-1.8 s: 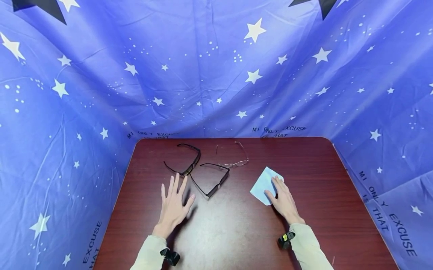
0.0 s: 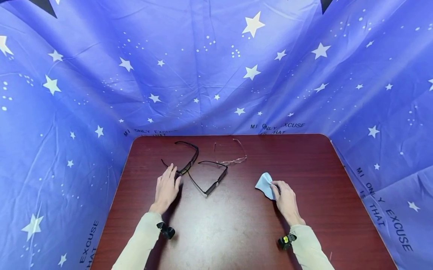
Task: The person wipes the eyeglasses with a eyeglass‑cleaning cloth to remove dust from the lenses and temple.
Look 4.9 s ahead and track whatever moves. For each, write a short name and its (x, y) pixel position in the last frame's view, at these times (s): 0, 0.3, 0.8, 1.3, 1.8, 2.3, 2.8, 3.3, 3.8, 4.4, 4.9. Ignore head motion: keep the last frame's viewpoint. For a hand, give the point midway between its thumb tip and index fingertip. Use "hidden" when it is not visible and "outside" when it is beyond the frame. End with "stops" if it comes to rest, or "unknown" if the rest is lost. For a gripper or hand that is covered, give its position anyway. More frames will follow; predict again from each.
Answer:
light blue cleaning cloth: (266, 185) (265, 185) (264, 185) (263, 186) (263, 187) (263, 187) (263, 186) (263, 177) (251, 173) (233, 174) (232, 177)
black sunglasses with yellow mirrored lenses: (189, 162) (189, 162) (189, 162) (190, 161) (190, 161) (190, 161) (188, 160) (187, 149) (209, 150) (229, 157) (235, 154)
left hand: (183, 173) (183, 171) (184, 171) (186, 171) (188, 171) (188, 173) (185, 172) (186, 166) (207, 170) (226, 178) (230, 176)
right hand: (278, 185) (278, 185) (277, 185) (276, 187) (275, 188) (275, 189) (276, 186) (274, 179) (262, 177) (242, 176) (236, 171)

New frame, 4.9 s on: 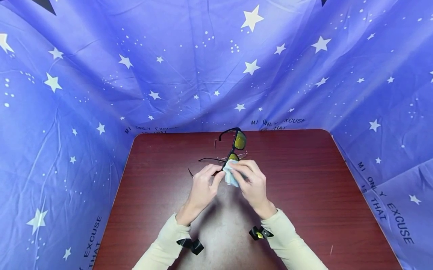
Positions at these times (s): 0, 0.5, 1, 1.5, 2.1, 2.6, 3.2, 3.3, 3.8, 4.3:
light blue cleaning cloth: (232, 173) (238, 167) (239, 168) (238, 170) (238, 170) (237, 172) (238, 171) (239, 171) stops
right hand: (236, 166) (242, 160) (244, 160) (243, 164) (242, 165) (242, 166) (243, 166) (244, 166) (244, 168) (250, 166)

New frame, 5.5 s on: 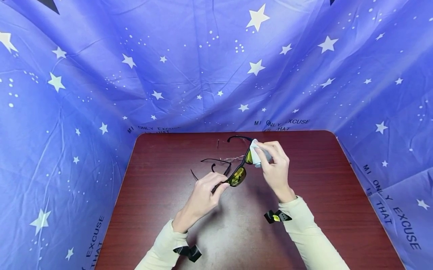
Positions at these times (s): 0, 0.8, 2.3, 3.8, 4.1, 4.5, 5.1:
light blue cleaning cloth: (258, 153) (249, 162) (258, 159) (251, 166) (247, 170) (235, 179) (236, 184)
black sunglasses with yellow mirrored lenses: (244, 164) (242, 162) (243, 165) (244, 165) (243, 163) (242, 166) (245, 174)
right hand: (261, 147) (255, 156) (261, 153) (257, 163) (251, 165) (236, 175) (236, 180)

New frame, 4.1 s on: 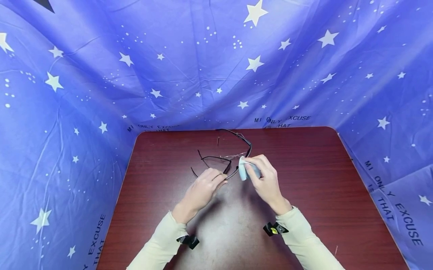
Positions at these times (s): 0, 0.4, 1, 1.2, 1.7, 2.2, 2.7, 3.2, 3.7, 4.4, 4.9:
light blue cleaning cloth: (246, 168) (235, 177) stops
black sunglasses with yellow mirrored lenses: (242, 161) (242, 164) (244, 171) stops
right hand: (250, 163) (235, 173) (236, 178) (238, 178) (238, 177) (238, 175) (237, 175) (237, 176) (234, 177) (237, 177) (237, 178)

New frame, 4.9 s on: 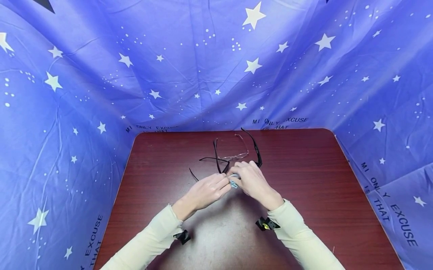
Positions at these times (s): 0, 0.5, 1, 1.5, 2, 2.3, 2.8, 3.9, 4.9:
light blue cleaning cloth: (234, 181) (240, 178) (250, 171) (249, 169) (248, 170) (246, 171) (245, 174) (246, 173) (244, 177)
black sunglasses with yellow mirrored lenses: (243, 171) (242, 172) (241, 173) (241, 172) (241, 174) (240, 175) (241, 177) stops
right hand: (235, 179) (241, 171) (254, 165) (253, 164) (252, 165) (252, 167) (251, 170) (252, 170) (250, 174)

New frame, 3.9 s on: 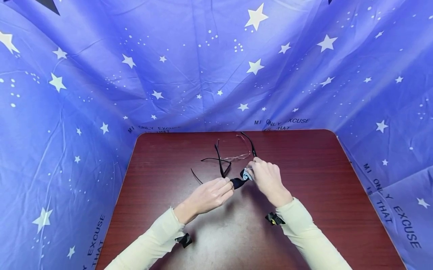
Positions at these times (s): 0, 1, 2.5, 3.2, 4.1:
light blue cleaning cloth: (248, 174) (246, 178) (238, 184) (245, 179) (233, 178)
black sunglasses with yellow mirrored lenses: (242, 178) (243, 181) (216, 152) (212, 159) (210, 156)
left hand: (236, 191) (236, 190) (225, 173) (221, 174) (220, 172)
right hand: (253, 170) (252, 175) (250, 177) (253, 173) (243, 173)

